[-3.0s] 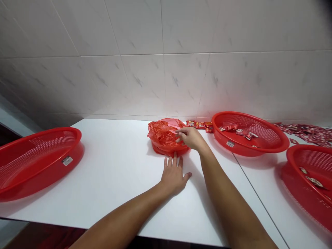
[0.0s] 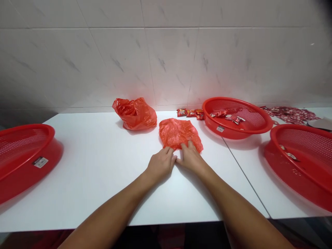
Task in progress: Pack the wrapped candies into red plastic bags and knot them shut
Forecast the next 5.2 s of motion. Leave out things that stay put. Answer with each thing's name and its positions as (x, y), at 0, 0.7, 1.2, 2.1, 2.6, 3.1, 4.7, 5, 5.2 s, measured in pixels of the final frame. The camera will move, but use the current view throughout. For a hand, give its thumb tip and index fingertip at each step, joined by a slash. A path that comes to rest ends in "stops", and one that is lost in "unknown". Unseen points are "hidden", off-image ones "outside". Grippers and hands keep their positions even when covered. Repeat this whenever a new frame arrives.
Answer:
red plastic bag: (179, 134) (175, 138) (176, 139) (176, 150) (178, 163) (175, 160) (183, 159) (182, 157) (180, 159)
red plastic colander: (305, 159) (305, 159) (305, 159) (305, 159) (305, 159) (305, 159) hidden (264, 96) (178, 117)
batch of wrapped candies: (290, 155) (290, 155) (290, 155) (290, 155) (290, 155) hidden hidden (265, 124) (192, 132)
left hand: (175, 156)/(176, 155) (166, 149)/(162, 157) (174, 158)/(181, 158) (171, 171)/(170, 162) (170, 179)/(170, 150) (169, 174)/(169, 158) (172, 178)/(174, 152) (171, 176)/(171, 152) unknown
right hand: (176, 158)/(180, 147) (190, 137)/(191, 131) (180, 156)/(179, 142) (181, 164)/(184, 156) (194, 174)/(190, 166) (178, 167)/(180, 147) unknown

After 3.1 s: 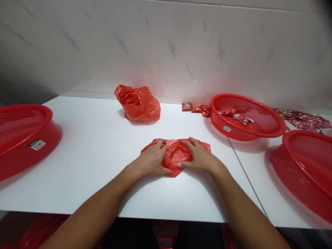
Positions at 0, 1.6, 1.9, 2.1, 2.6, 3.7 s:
red plastic bag: (176, 156) (184, 156) (183, 153) (182, 155) (177, 162) (181, 153)
red plastic colander: (310, 167) hidden (288, 95) (184, 110) (167, 115) (197, 95)
batch of wrapped candies: hidden hidden (278, 128) (196, 129) (183, 131) (201, 119)
left hand: (169, 170)/(170, 153) (171, 174)/(175, 148) (170, 171)/(173, 147) unknown

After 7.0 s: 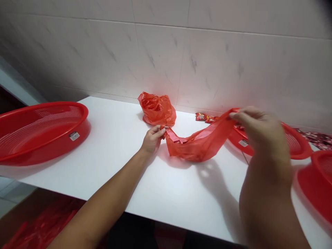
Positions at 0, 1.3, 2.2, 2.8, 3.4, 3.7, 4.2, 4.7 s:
red plastic bag: (196, 145) (207, 154) (203, 144) (198, 143) (197, 136) (200, 146) (114, 196) hidden
left hand: (166, 130)/(166, 130) (212, 123)/(210, 121) (205, 133)/(212, 121) (196, 120)/(193, 121) (204, 111)/(203, 117) (220, 144)/(216, 112) (116, 183)/(121, 182) (111, 152)/(113, 146)
right hand: (229, 116)/(229, 119) (194, 126)/(203, 133) (211, 126)/(208, 125) (208, 112)/(205, 124) (203, 121)/(203, 136) (216, 110)/(214, 131) (262, 138)/(251, 138) (242, 132)/(229, 131)

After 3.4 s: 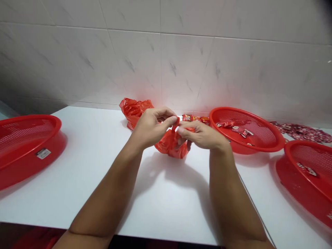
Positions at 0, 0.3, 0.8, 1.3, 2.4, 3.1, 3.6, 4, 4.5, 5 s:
bundle of red plastic bags: (134, 111) (134, 111) (134, 111) (134, 111) (166, 130) (164, 139) (169, 144) (164, 132) (144, 115) (137, 115)
red plastic bag: (172, 144) (174, 156) (82, 223) hidden hidden hidden hidden hidden hidden hidden
red plastic bag: hidden hidden hidden hidden hidden (141, 102) (178, 143) (222, 89) (229, 94) (178, 129)
left hand: (177, 118)/(177, 124) (193, 151)/(190, 118) (85, 207)/(93, 205) (84, 170)/(88, 163) (172, 142)/(169, 147) (111, 78)/(122, 73) (163, 98)/(169, 91) (177, 150)/(175, 137) (157, 129)/(158, 126) (169, 146)/(165, 145)
right hand: (175, 130)/(180, 144) (181, 119)/(187, 138) (219, 147)/(211, 147) (210, 138)/(202, 136) (179, 145)/(170, 147) (180, 142)/(185, 146) (177, 139)/(179, 121) (226, 93)/(217, 100) (235, 96)/(226, 110) (194, 129)/(193, 123)

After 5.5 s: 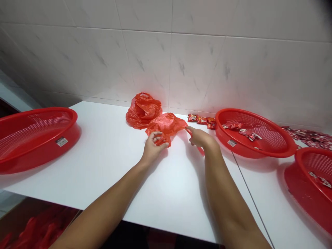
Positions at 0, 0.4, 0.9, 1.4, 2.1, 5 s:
red plastic bag: (167, 126) (175, 134) (173, 135) (168, 138) (175, 149) hidden
red plastic colander: (315, 181) (315, 181) (315, 181) (315, 181) (315, 181) (182, 113)
batch of wrapped candies: (320, 180) (320, 180) (320, 180) (320, 180) hidden (181, 151)
left hand: (168, 143)/(161, 134) (145, 132)/(140, 127) (172, 149)/(175, 148) (171, 153)/(162, 138) (169, 164)/(169, 156) unknown
right hand: (190, 142)/(188, 130) (213, 139)/(203, 139) (199, 138)/(200, 144) (179, 144)/(179, 148) (191, 154)/(188, 142) (208, 149)/(208, 145)

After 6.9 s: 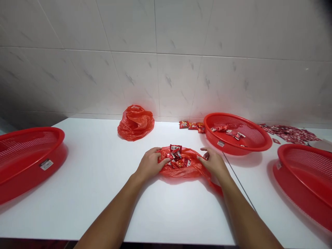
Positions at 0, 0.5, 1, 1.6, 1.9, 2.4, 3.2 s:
red plastic bag: (182, 165) (182, 159) (180, 154) (174, 155) (174, 153) (175, 150) (186, 158)
batch of wrapped candies: (177, 158) (178, 153) (177, 155) (176, 158) (168, 152) (175, 153) (186, 154)
left hand: (169, 159)/(164, 164) (154, 150)/(156, 150) (146, 142)/(147, 147) (144, 139)/(146, 145) (140, 139)/(147, 140) (141, 143)/(144, 131) (150, 147)/(151, 136)
right hand: (199, 156)/(200, 151) (213, 149)/(211, 146) (212, 153)/(211, 152) (195, 156)/(192, 154) (201, 116)/(194, 128) (205, 114)/(204, 111) (208, 143)/(216, 145)

